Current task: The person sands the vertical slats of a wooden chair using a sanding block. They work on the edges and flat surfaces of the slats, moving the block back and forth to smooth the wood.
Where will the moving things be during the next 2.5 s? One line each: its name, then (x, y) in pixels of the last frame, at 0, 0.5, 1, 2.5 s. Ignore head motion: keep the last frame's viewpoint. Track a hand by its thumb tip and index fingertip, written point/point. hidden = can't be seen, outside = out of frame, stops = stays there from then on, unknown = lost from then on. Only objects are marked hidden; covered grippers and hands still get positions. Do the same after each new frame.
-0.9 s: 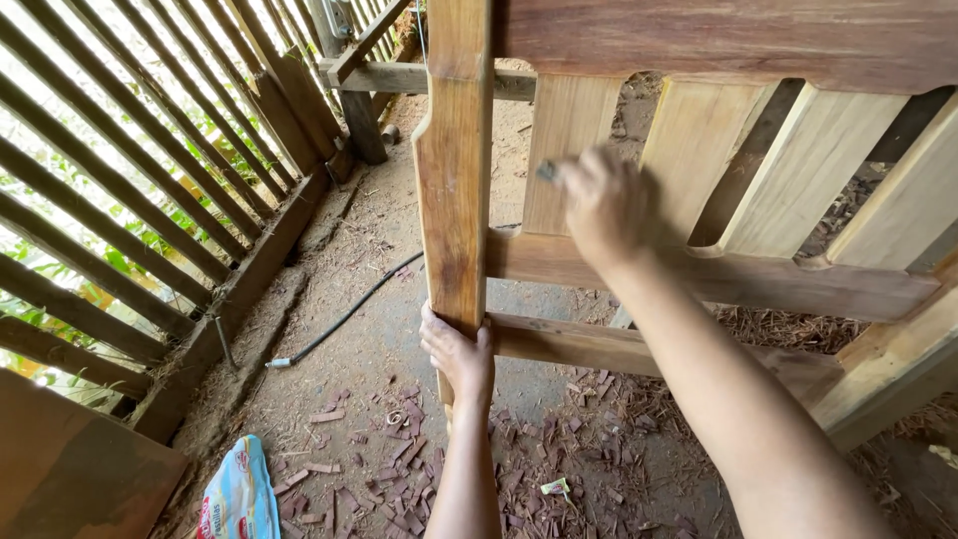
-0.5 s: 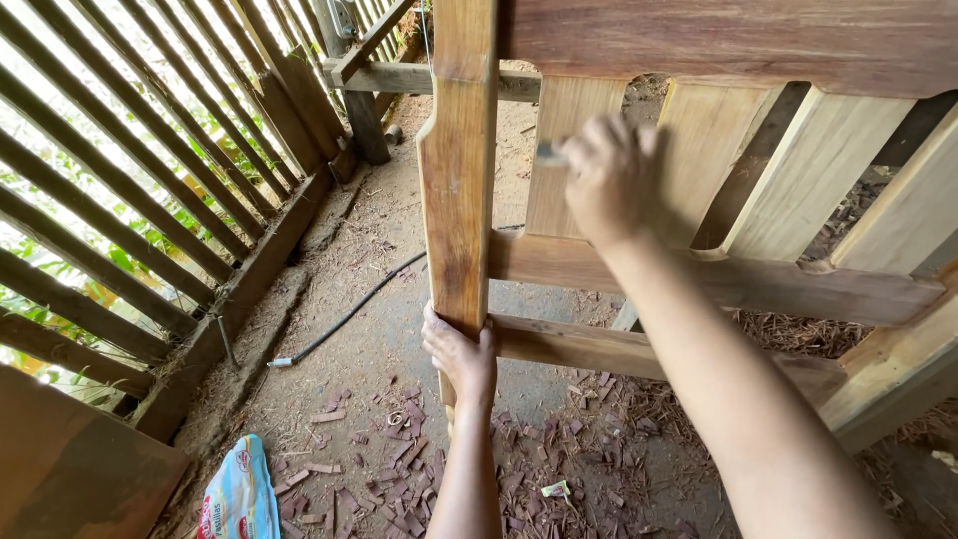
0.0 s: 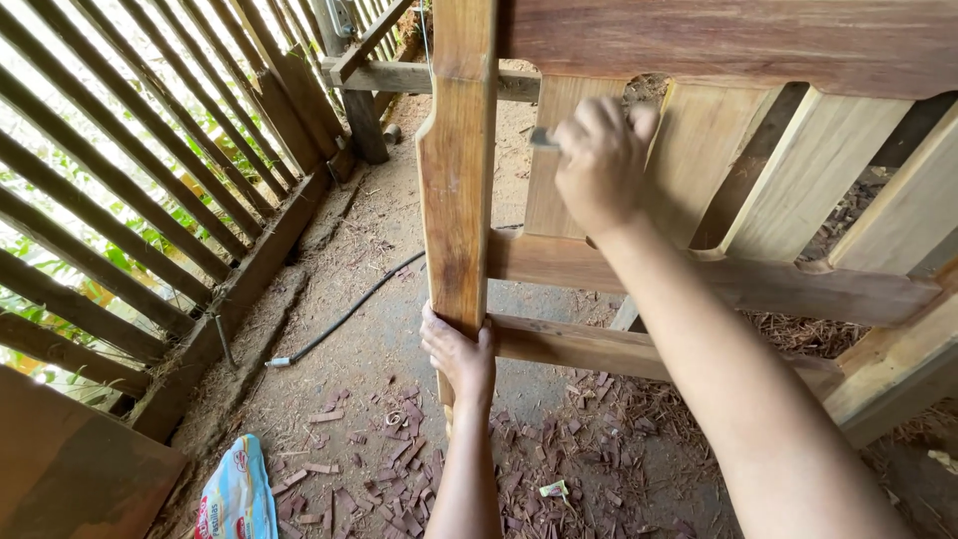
small dark sanding block: (546, 139) (546, 129) (544, 130) (583, 143)
right hand: (560, 131)/(554, 151) (563, 114)/(555, 132) (560, 118)/(554, 142) (605, 131)/(597, 150)

